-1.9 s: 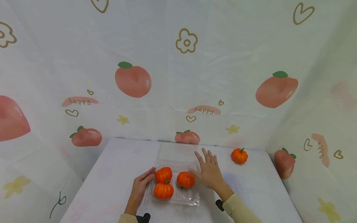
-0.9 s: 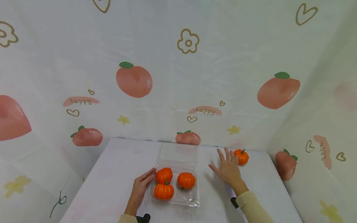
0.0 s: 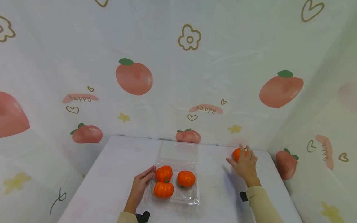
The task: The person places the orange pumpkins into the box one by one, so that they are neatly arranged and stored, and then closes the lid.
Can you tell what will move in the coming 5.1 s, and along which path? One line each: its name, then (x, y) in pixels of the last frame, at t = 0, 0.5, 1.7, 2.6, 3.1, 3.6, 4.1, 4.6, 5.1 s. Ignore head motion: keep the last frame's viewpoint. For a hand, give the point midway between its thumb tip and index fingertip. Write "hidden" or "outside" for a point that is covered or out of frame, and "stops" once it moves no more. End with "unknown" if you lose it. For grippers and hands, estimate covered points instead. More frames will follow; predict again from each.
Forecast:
small orange pumpkin: (239, 155) (239, 155) (238, 155) (234, 156) (230, 155) (223, 154) (218, 153) (212, 156) (207, 161)
right hand: (234, 154) (241, 153) (242, 157) (237, 157) (232, 156) (225, 154) (219, 153) (211, 155) (205, 160)

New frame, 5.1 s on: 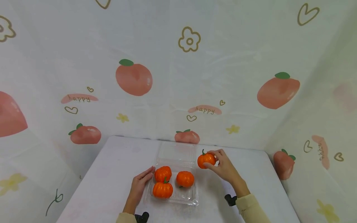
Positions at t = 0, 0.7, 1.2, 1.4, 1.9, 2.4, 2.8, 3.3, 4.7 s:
small orange pumpkin: (206, 161) (199, 167) (195, 174) (193, 176) (189, 185) (187, 191) (187, 192) (184, 192) (183, 193)
right hand: (204, 160) (198, 167) (193, 174) (191, 176) (187, 184) (185, 190) (184, 190) (183, 194) (185, 193)

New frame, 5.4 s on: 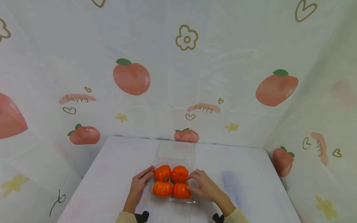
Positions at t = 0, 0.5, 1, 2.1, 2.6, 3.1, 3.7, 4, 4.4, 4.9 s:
right hand: (185, 186) (193, 170) (197, 159) (195, 155) (194, 155) (195, 154) (195, 151) (195, 152) (196, 152) (197, 156)

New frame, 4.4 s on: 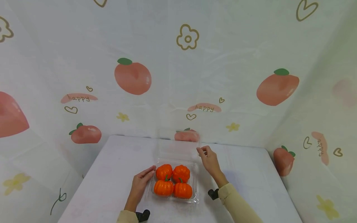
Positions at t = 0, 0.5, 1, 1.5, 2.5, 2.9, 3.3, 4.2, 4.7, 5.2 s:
small orange pumpkin: (183, 191) (183, 191) (183, 191) (183, 191) (183, 191) (184, 188) (185, 185) (188, 177) (188, 176) (190, 174)
clear plastic clamshell box: (176, 179) (176, 178) (176, 179) (175, 179) (175, 180) (176, 179) (177, 176) (179, 169) (180, 167) (181, 165)
left hand: (152, 170) (152, 170) (152, 169) (151, 169) (150, 169) (151, 169) (153, 166) (155, 163) (155, 167) (156, 172)
right hand: (197, 151) (197, 155) (197, 160) (197, 168) (198, 175) (197, 176) (197, 176) (200, 182) stops

